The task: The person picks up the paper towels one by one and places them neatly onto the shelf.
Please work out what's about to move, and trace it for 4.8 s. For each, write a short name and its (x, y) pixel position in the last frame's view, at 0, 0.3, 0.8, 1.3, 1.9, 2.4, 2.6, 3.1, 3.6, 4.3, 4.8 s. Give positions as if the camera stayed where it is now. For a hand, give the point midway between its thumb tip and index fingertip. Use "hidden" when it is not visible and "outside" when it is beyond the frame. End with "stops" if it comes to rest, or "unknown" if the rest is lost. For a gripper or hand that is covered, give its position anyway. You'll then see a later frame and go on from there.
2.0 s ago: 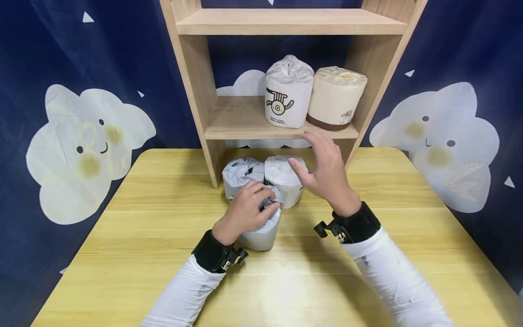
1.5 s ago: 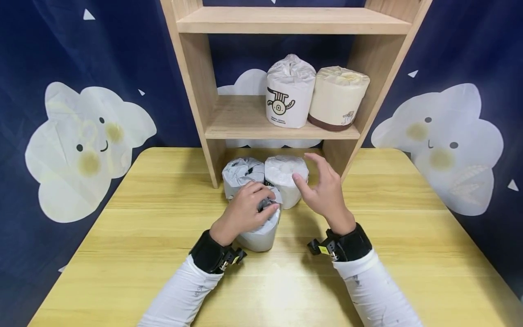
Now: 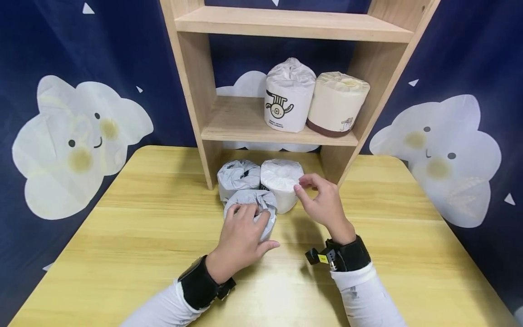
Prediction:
gray wrapped paper roll: (251, 216) (250, 216) (251, 217) (252, 220) (255, 222) (256, 221) (256, 221) (254, 217) (253, 213) (242, 193) (240, 181)
left hand: (271, 232) (272, 228) (268, 224) (267, 223) (267, 221) (267, 222) (267, 221) (263, 217) (261, 214) (251, 195) (249, 184)

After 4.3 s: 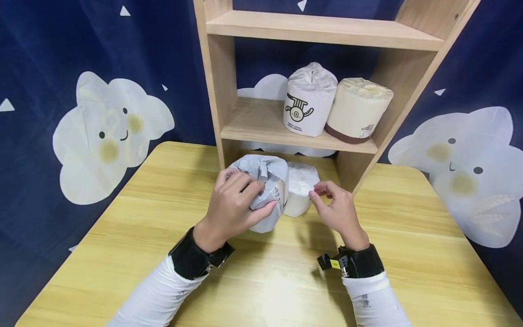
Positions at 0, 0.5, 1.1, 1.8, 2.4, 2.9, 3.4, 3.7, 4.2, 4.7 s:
gray wrapped paper roll: (259, 193) (258, 181) (256, 164) (252, 148) (252, 136) (252, 127) (252, 119) (253, 115) (255, 108) (256, 105)
left hand: (268, 195) (266, 184) (262, 167) (259, 149) (260, 132) (259, 123) (263, 114) (265, 109) (267, 102) (270, 96)

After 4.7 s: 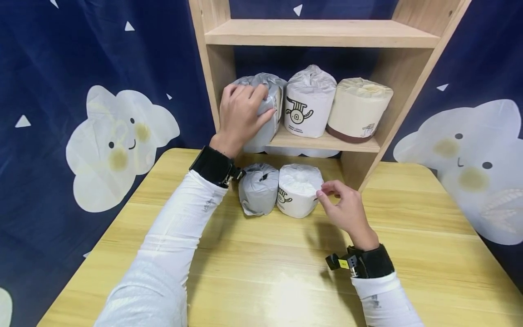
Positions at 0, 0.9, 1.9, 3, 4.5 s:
left hand: (268, 101) (269, 93) (274, 89) (278, 89) (271, 90)

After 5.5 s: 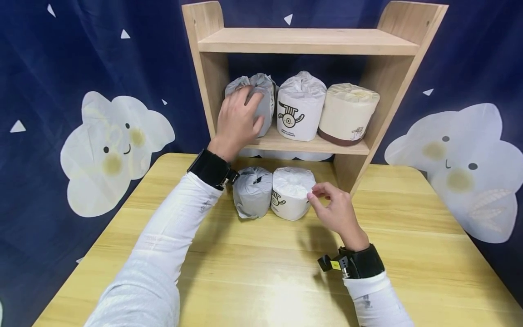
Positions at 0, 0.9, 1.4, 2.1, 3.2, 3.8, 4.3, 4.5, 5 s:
left hand: (260, 103) (261, 130) (264, 152) (264, 174) (268, 184) (268, 187) stops
right hand: (311, 194) (310, 194) (309, 195) (307, 195) (301, 189) (285, 188) (284, 192) stops

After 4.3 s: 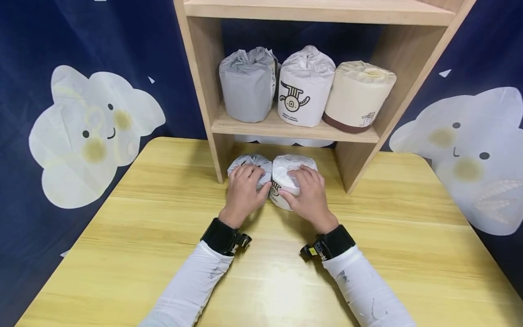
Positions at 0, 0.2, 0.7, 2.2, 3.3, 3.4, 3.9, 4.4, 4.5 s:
white flat-topped paper roll with cartoon print: (293, 183) (293, 183) (293, 185) (303, 183) (307, 178) (307, 178) (307, 178) (310, 175) (311, 174)
right hand: (284, 184) (285, 184) (287, 186) (296, 185) (301, 182) (301, 182) (302, 181) (305, 179) (307, 178)

